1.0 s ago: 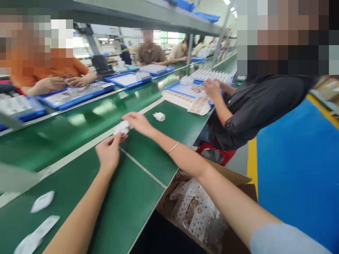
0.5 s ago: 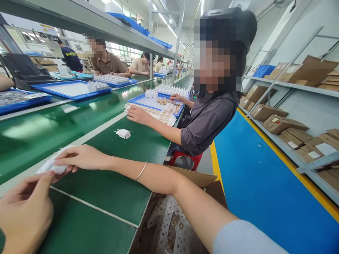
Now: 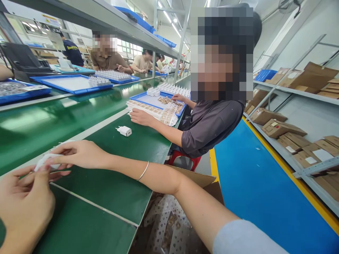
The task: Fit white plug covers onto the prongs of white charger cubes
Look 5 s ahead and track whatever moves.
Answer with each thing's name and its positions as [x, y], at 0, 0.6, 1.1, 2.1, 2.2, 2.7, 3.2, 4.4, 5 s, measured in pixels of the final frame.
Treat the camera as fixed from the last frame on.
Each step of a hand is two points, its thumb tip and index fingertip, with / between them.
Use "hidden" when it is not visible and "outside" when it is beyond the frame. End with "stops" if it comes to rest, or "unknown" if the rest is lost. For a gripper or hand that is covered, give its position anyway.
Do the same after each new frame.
left hand: [56, 171]/[47, 164] [59, 171]/[47, 162] [50, 174]/[44, 166] [59, 170]/[47, 163] [58, 169]/[47, 160] [55, 166]/[43, 152] [53, 167]/[38, 152] [62, 170]/[51, 156] [68, 172]/[48, 155]
right hand: [49, 165]/[48, 162] [54, 163]/[57, 161] [55, 160]/[56, 161] [46, 168]/[52, 167] [48, 164]/[50, 166] [46, 162]/[44, 173] [44, 164]/[49, 164] [58, 161]/[60, 158] [53, 169]/[57, 164]

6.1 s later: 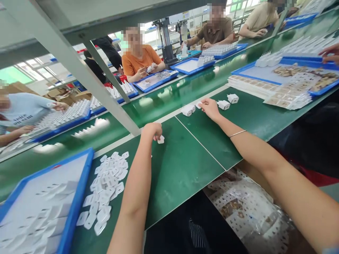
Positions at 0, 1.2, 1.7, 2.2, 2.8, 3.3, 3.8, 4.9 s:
white charger cube: [191, 108] [190, 108] [193, 105] [194, 103] [194, 103] [197, 104] [194, 107] [192, 107]
left hand: [163, 136]/[163, 133] [186, 115]/[186, 105] [193, 110]/[190, 104] [191, 107]/[189, 103] [195, 112]/[192, 103] [194, 111]/[193, 105] [191, 114]/[190, 106] [191, 114]/[191, 106]
right hand: [200, 105]/[201, 105] [196, 103]/[196, 103] [199, 101]/[200, 101] [198, 102]/[199, 102] [199, 101]/[200, 101] [204, 100]/[205, 99] [201, 102]/[203, 101] [200, 102]/[201, 102]

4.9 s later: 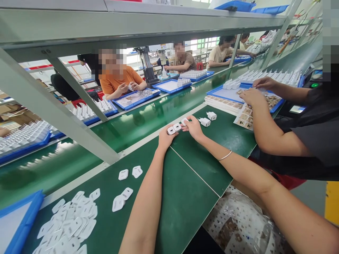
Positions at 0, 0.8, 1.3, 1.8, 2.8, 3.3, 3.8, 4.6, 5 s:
white charger cube: [177, 127] [176, 127] [176, 123] [176, 124] [172, 122] [172, 122] [177, 125] stops
flat white plug cover: [183, 123] [182, 122] hidden hidden [177, 119] [177, 119] [179, 123] [176, 126] [177, 126]
left hand: [177, 134]/[176, 126] [177, 133]/[176, 126] [177, 129]/[173, 123] [177, 128]/[173, 122] [174, 125]/[170, 121] [175, 126]/[171, 121] [177, 129]/[174, 125] stops

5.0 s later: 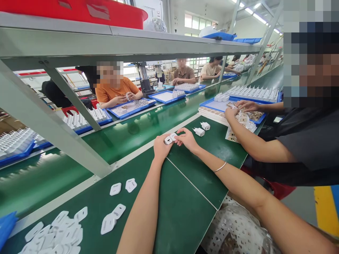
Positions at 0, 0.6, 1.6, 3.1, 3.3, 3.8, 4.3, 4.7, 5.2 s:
white charger cube: [168, 140] [169, 140] [167, 140] [162, 136] [163, 135] [157, 136] [160, 135] [160, 135] [163, 137]
white charger cube: [174, 137] [174, 138] [174, 137] [168, 133] [169, 132] [168, 132] [166, 132] [167, 133] [169, 133]
flat white plug cover: [131, 185] [131, 185] [131, 185] [129, 184] [130, 180] [163, 128] [179, 123] [175, 126] [176, 128]
flat white plug cover: [174, 136] [174, 137] [174, 137] [168, 133] [169, 131] [168, 131] [166, 131] [167, 131] [169, 133]
left hand: [173, 141]/[172, 136] [173, 141]/[173, 136] [176, 142]/[173, 136] [172, 138]/[167, 134] [172, 138]/[167, 132] [167, 135]/[162, 132] [171, 137]/[164, 132] [171, 137]/[165, 131] [172, 140]/[167, 134]
right hand: [174, 137]/[178, 134] [175, 137]/[179, 135] [174, 135]/[174, 135] [125, 154]/[128, 157] [126, 174]/[127, 172] [161, 136]/[160, 132] [177, 126]/[177, 122] [175, 128]/[175, 124] [177, 131]/[176, 126]

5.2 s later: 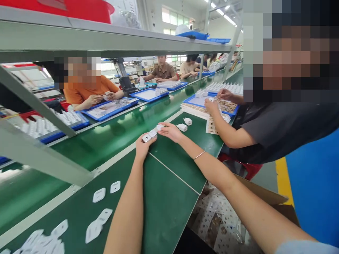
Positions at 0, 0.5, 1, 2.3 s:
white charger cube: [147, 138] [149, 141] [151, 142] [154, 142]
flat white plug cover: [159, 128] [151, 138] [153, 139] [155, 140]
left hand: [156, 139]/[150, 134] [156, 141]/[153, 135] [156, 142]/[155, 136] [157, 142]/[157, 136]
right hand: [160, 130]/[159, 125] [152, 141]/[152, 137] [152, 143]/[152, 139] [154, 143]/[160, 136]

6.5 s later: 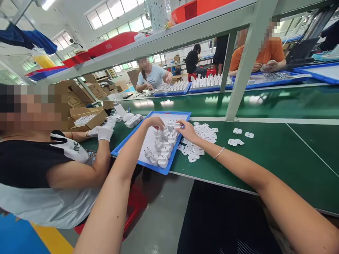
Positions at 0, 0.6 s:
right hand: [176, 129]/[176, 124] [253, 109]/[252, 106]

